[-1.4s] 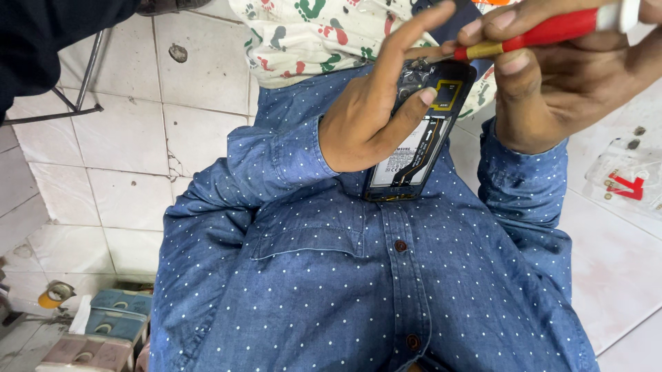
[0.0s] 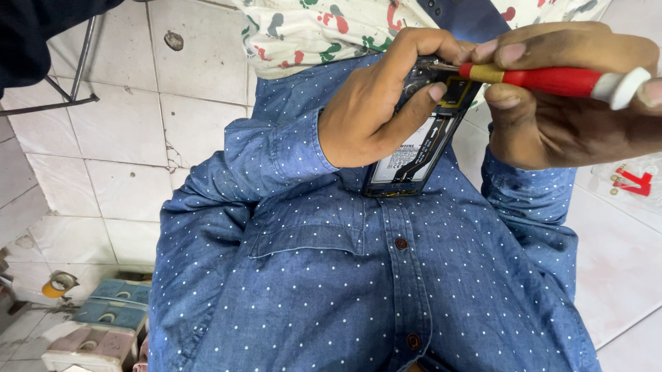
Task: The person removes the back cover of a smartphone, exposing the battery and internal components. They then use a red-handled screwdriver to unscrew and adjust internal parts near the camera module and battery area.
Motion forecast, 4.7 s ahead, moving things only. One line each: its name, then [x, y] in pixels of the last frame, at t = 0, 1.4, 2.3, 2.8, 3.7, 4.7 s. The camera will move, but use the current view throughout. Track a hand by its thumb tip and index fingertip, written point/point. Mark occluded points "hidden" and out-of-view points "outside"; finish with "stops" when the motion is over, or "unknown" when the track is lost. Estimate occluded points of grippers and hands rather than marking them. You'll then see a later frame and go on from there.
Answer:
opened smartphone with exposed battery: [422, 126] [418, 126] [419, 126] [418, 125] [410, 133] [423, 126]
red-handled screwdriver: [533, 79] [480, 97] [512, 75] [598, 60] [462, 26] [504, 35]
left hand: [436, 88]/[447, 49] [420, 82]/[425, 9] [421, 83]/[429, 13] [426, 81]/[424, 7] [424, 130]/[405, 3] [415, 124]/[416, 5]
right hand: [494, 70]/[552, 39] [466, 108]/[458, 75] [459, 79]/[493, 28] [573, 65]/[591, 41] [459, 87]/[449, 61] [504, 92]/[515, 74]

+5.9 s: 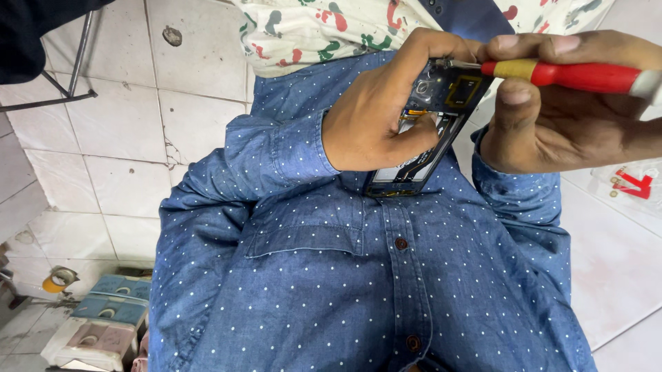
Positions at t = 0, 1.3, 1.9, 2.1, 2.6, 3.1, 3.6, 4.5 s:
opened smartphone with exposed battery: [428, 128] [424, 128] [426, 127] [429, 128] [432, 131] [432, 131] [447, 138] [393, 51]
red-handled screwdriver: [556, 74] [534, 63] [533, 60] [618, 41] [585, 69] [578, 91] [583, 173] [439, 141]
left hand: [433, 122]/[452, 52] [427, 123]/[448, 45] [426, 117]/[450, 41] [444, 109]/[451, 46] [449, 88]/[447, 87] [445, 97]/[458, 54] [400, 62]/[480, 103] [341, 1]/[424, 4]
right hand: [521, 67]/[621, 50] [494, 84]/[494, 72] [504, 68]/[545, 17] [608, 56]/[626, 18] [578, 83]/[597, 51] [561, 103]/outside [548, 170]/[578, 142] [415, 147]/[511, 147]

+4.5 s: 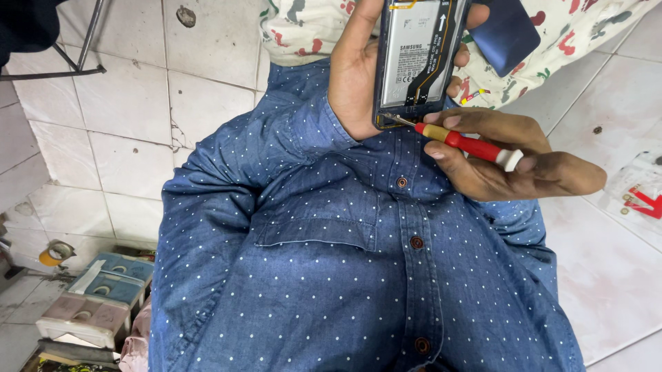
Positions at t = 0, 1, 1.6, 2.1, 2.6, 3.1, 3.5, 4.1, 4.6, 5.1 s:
red-handled screwdriver: [460, 142] [445, 144] [446, 131] [442, 135] [441, 136] [447, 130] [448, 120] [488, 87] [478, 98] [438, 144]
left hand: outside/[456, 0] outside/[453, 10] outside/[454, 5] outside/[452, 18] outside/[454, 17] outside/[452, 8] outside/[453, 10] outside/[457, 2] outside outside/[449, 0]
right hand: [433, 147]/[537, 152] [435, 158]/[492, 145] [423, 157]/[526, 117] [422, 153]/[551, 134] [431, 150]/[553, 130] [434, 152]/[567, 134] [435, 122]/[527, 110] [476, 97]/[574, 76] [462, 105]/[553, 95] [412, 149]/[476, 163]

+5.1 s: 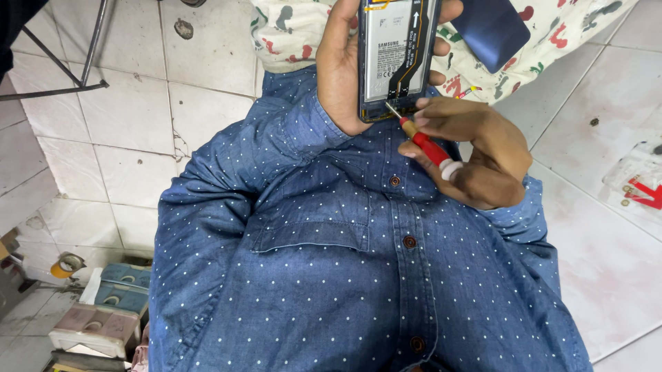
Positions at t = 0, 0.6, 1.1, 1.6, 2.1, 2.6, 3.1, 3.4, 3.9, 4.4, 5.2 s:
red-handled screwdriver: [425, 144] [437, 135] [439, 127] [441, 124] [441, 126] [439, 126] [434, 134] [483, 83] [491, 71] [494, 100] [448, 129]
right hand: [400, 150]/[462, 161] [411, 135]/[455, 122] [416, 140]/[498, 133] [419, 143]/[534, 126] [405, 153]/[475, 125] [415, 152]/[471, 137] [433, 156]/[498, 146] [473, 90]/[561, 63] [483, 68]/[568, 44] [476, 97]/[571, 112] [434, 125]/[519, 135]

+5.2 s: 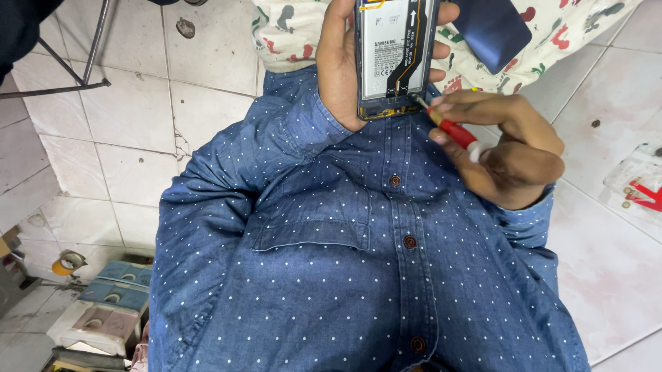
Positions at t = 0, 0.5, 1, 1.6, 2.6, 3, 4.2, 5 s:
opened smartphone with exposed battery: [396, 39] [397, 41] [398, 41] [400, 40] [402, 40] [403, 39] [436, 55] [424, 71]
red-handled screwdriver: [450, 128] [472, 117] [473, 111] [472, 130] [468, 118] [556, 70] [553, 65] [485, 142]
left hand: outside/[429, 2] outside outside/[433, 1] outside outside outside [458, 91]/[470, 69] [435, 58]/[448, 22]
right hand: [435, 124]/[521, 134] [450, 129]/[548, 122] [453, 124]/[604, 122] [451, 125]/[575, 124] [450, 122]/[531, 124] [547, 80]/outside [541, 77]/outside [470, 142]/[550, 137]

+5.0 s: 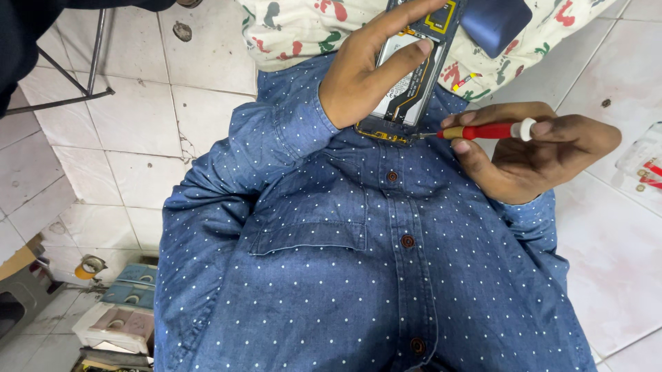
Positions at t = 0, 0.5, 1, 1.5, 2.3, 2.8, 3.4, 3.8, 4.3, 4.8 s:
red-handled screwdriver: [476, 132] [464, 151] [466, 150] [459, 161] [456, 160] [454, 159] [459, 153] [459, 167] [458, 166] [462, 153]
right hand: [462, 133]/[543, 124] [457, 155]/[525, 147] [466, 159]/[528, 145] [451, 171]/[509, 163] [436, 177]/[489, 158] [436, 171]/[499, 151] [437, 161]/[476, 150] [439, 164]/[500, 162] [439, 163]/[497, 151] [442, 162]/[516, 154]

